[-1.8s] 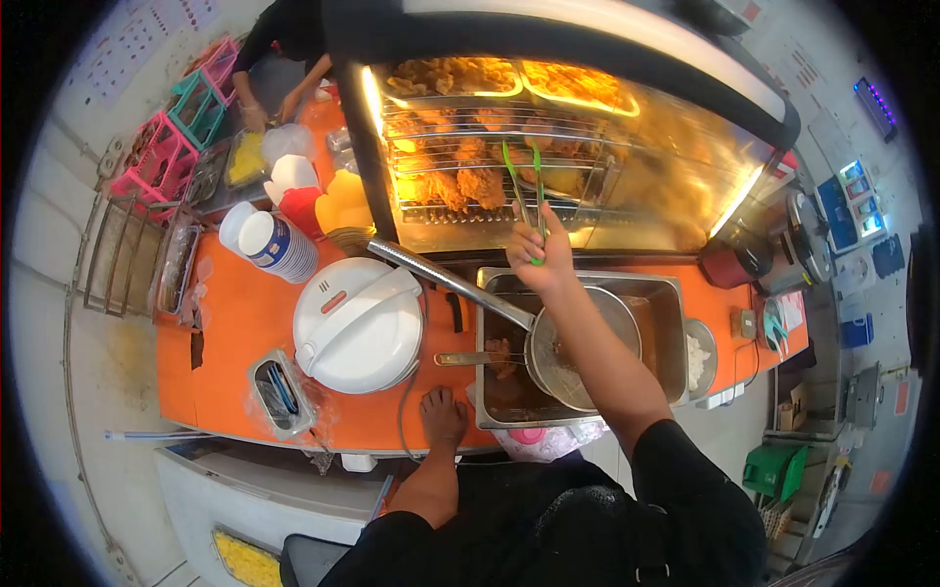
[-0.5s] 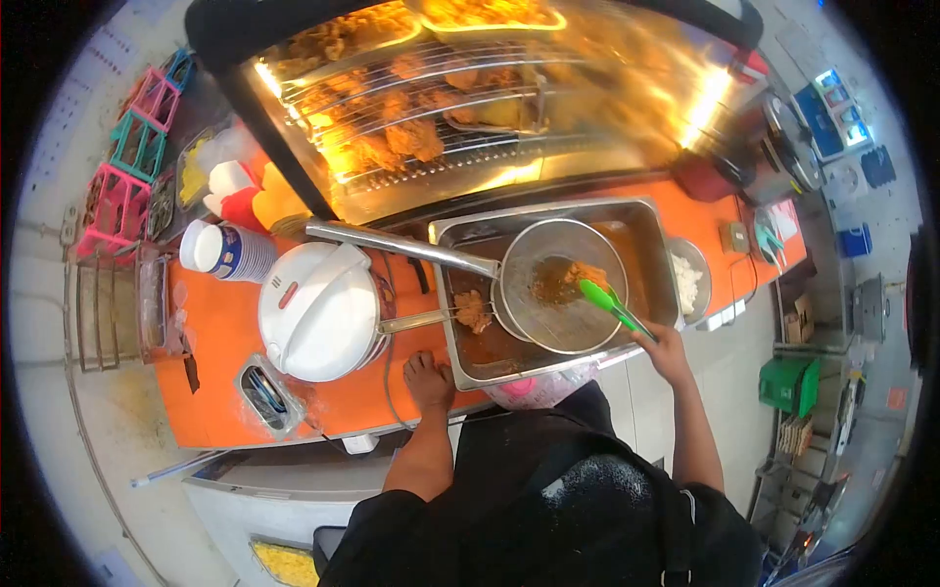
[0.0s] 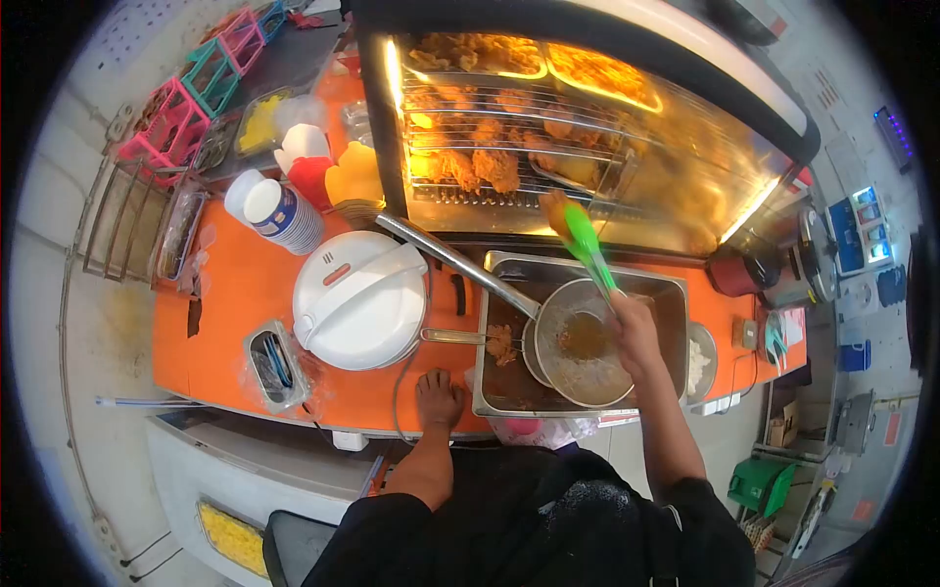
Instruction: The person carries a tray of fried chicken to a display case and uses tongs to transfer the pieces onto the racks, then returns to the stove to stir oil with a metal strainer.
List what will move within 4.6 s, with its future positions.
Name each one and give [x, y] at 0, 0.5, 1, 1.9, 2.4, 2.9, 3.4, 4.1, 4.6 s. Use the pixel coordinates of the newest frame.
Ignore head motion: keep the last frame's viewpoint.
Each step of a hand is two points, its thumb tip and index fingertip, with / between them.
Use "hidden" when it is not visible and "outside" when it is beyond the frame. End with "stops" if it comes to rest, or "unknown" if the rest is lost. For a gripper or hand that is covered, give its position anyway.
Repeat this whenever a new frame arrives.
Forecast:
green-tipped tongs: [592, 257] [501, 165] [536, 322] [520, 361] [570, 375] [601, 368] [608, 329] [530, 167] [645, 328]
fried chicken piece: [555, 210] [490, 169] hidden hidden hidden hidden hidden hidden hidden
fried chicken piece: [501, 343] [501, 343] [501, 343] [501, 341] [521, 355] [569, 337] [570, 297] [517, 131] hidden
right hand: [613, 290]/[604, 300] [522, 159]/[491, 167] [563, 337]/[563, 329] [533, 381]/[548, 374] [595, 393]/[591, 386] [613, 386]/[615, 376] [625, 356]/[620, 365] [528, 187]/[555, 183] [644, 360]/[660, 339]

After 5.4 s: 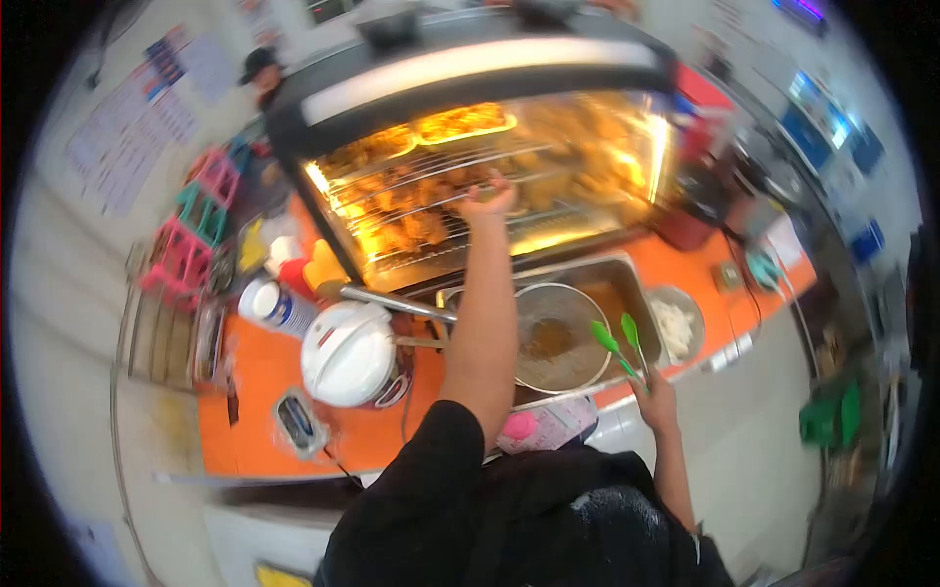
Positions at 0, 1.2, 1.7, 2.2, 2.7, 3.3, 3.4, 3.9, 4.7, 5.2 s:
green-tipped tongs: [627, 355] [642, 300] [653, 299] [740, 379] [836, 459] [839, 535] hidden hidden hidden hidden
deep steel tray: [551, 332] [547, 338] [548, 335] [600, 394] [769, 440] [843, 477] [843, 486] [851, 524] hidden hidden
large long-handled mesh strainer: [554, 338] [554, 338] [556, 342] [633, 412] [782, 454] [842, 478] [842, 487] [849, 526] hidden hidden
small wire-handled skimmer: [533, 345] [533, 345] [521, 356] [600, 415] [775, 458] [852, 460] [853, 468] hidden hidden hidden
sliding glass door: [566, 173] [434, 187] [434, 187] [434, 187] [434, 187] hidden hidden hidden hidden hidden
left hand: [474, 184]/[492, 172] [429, 364]/[429, 364] [426, 348]/[453, 345] [466, 399]/[495, 397] [737, 412]/[736, 423] [867, 400]/[861, 410] [866, 409]/[860, 420] [880, 460]/[872, 468] unknown
right hand: [632, 377]/[645, 362] [653, 319]/[656, 316] [659, 318]/[661, 319] [738, 408]/[735, 404] [827, 479]/[824, 476] [834, 539]/[828, 543] [833, 549]/[828, 552] unknown

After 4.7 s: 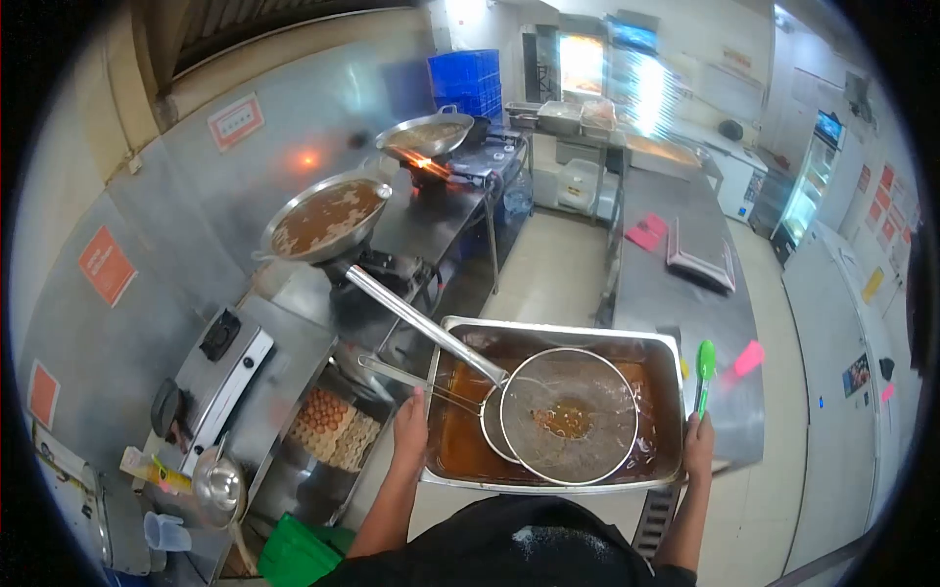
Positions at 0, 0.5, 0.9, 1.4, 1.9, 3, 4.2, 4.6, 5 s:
green-tipped tongs: [705, 382] [655, 237] [608, 182] [525, 155] [448, 170] [482, 155] hidden hidden hidden
deep steel tray: [555, 406] [544, 268] [530, 220] [494, 220] [469, 245] [417, 210] stops
large long-handled mesh strainer: [568, 415] [574, 265] [551, 210] [507, 203] [466, 230] [398, 204] stops
small wire-handled skimmer: [517, 423] [519, 237] [504, 193] [489, 179] [486, 197] [447, 164] [434, 198] [449, 179] [444, 166]
left hand: [416, 386]/[433, 393] [454, 231]/[461, 250] [463, 211]/[463, 213] [463, 224]/[455, 232] [497, 254]/[492, 262] [502, 188]/[499, 191] [447, 311]/[434, 321] unknown
right hand: [695, 410]/[693, 419] [651, 255]/[650, 267] [606, 192]/[608, 201] [531, 160]/[532, 165] [461, 171]/[462, 172] [499, 154]/[491, 155] [471, 194]/[474, 191] [494, 170]/[497, 172] [505, 165]/[506, 166]

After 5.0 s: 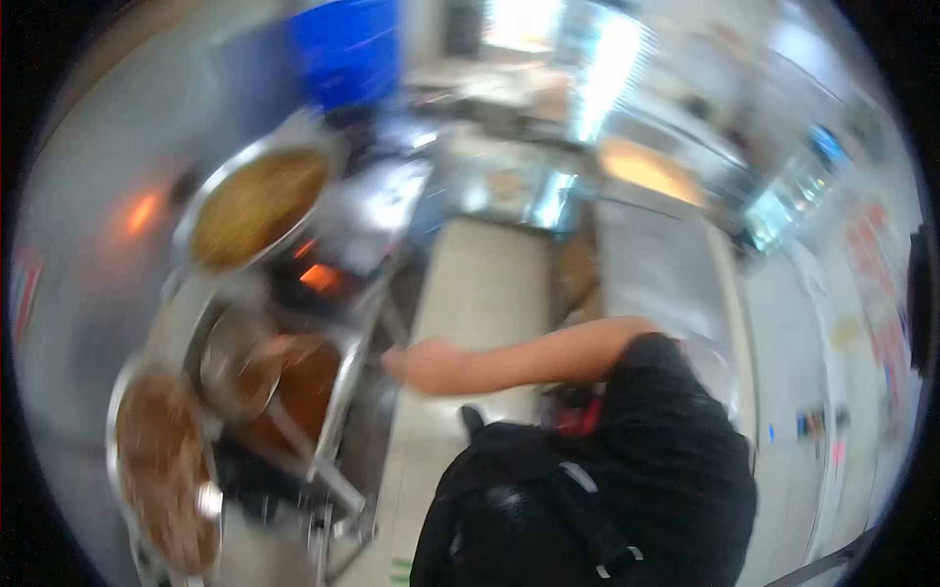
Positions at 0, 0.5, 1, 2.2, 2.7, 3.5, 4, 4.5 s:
small wire-handled skimmer: [282, 352] [300, 360] [296, 361] [286, 135] [295, 197] [250, 209] [271, 171] [289, 160]
right hand: [408, 370]/[409, 362] [430, 370]/[436, 365] [429, 365]/[432, 363] [333, 103]/[332, 101] [334, 136]/[338, 139] [307, 160]/[310, 164] [323, 147]/[324, 151] [357, 131]/[356, 134]

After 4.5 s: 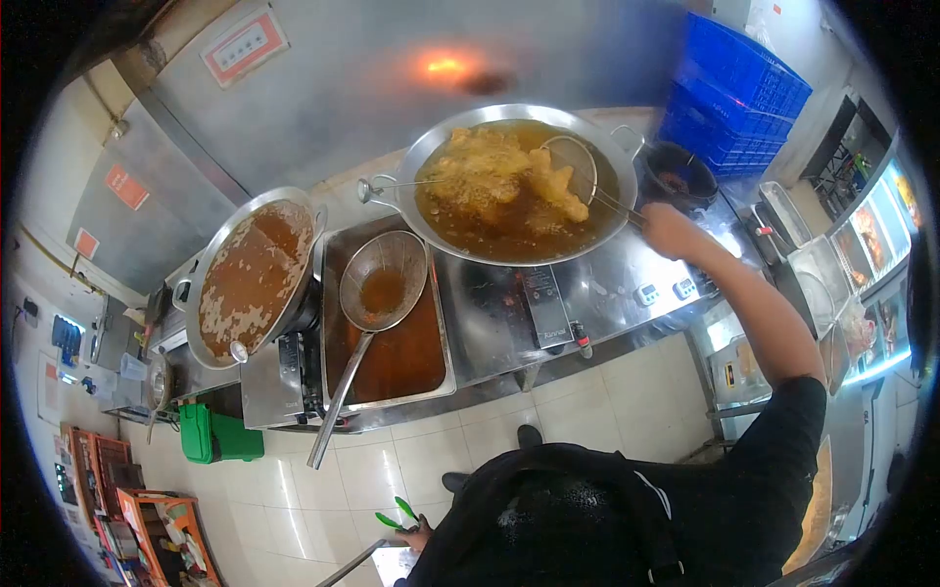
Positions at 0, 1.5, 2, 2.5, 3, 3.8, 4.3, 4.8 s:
green-tipped tongs: [402, 521] [484, 512] [533, 513] [515, 500] [499, 494] [491, 487] [498, 481] [507, 475]
small wire-handled skimmer: [568, 172] [516, 120] [479, 155] [490, 153] [520, 166] [519, 168] [477, 131] [489, 103]
batch of battered chicken pieces: [502, 173] [503, 188] [494, 190] [508, 193] [530, 204] [519, 201] stops
left hand: [424, 513]/[399, 525] [496, 496]/[471, 514] [547, 497]/[521, 517] [530, 486]/[503, 506] [515, 482]/[487, 498] [511, 476]/[481, 487] [525, 440]/[493, 438] [527, 462]/[492, 475]
right hand: [648, 226]/[646, 225] [616, 117]/[615, 117] [588, 127]/[585, 132] [619, 132]/[614, 131] [682, 170]/[665, 156] [680, 178]/[673, 175] [606, 97]/[599, 94] [637, 77]/[633, 84]

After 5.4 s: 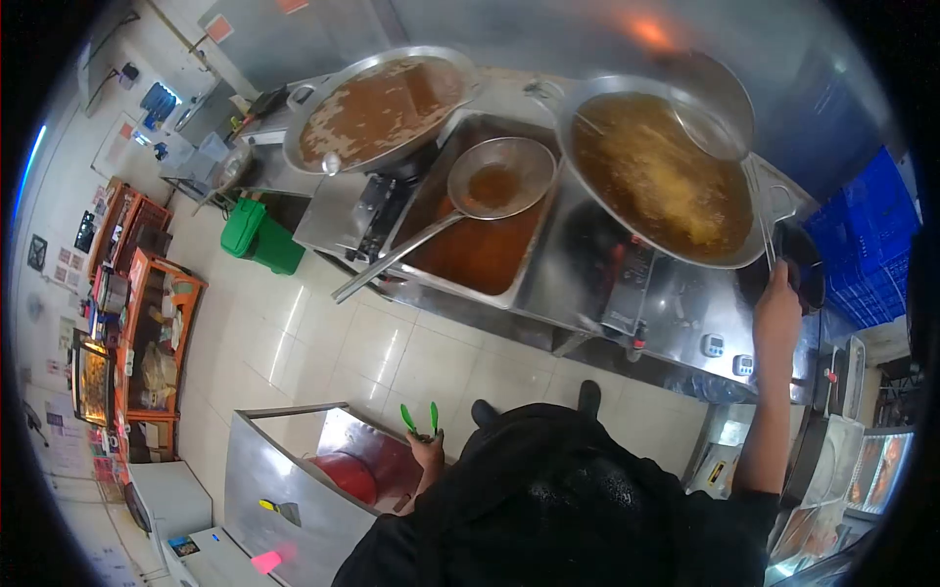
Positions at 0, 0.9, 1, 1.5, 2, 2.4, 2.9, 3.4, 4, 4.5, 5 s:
green-tipped tongs: [423, 429] [395, 433] [391, 432] [387, 423] [378, 408] [380, 418] [383, 416] [382, 416] [385, 417] [385, 421] hidden
small wire-handled skimmer: [708, 106] [492, 199] stops
left hand: [441, 427]/[412, 424] [413, 431]/[388, 427] [407, 431]/[382, 428] [404, 422]/[385, 417] [393, 410]/[377, 403] [395, 419]/[377, 413] stops
right hand: [772, 280]/[773, 260] [600, 350]/[595, 353] [613, 338]/[603, 340] [619, 332]/[608, 330] [622, 335]/[609, 332] [618, 334]/[608, 332] [617, 333]/[610, 335] stops

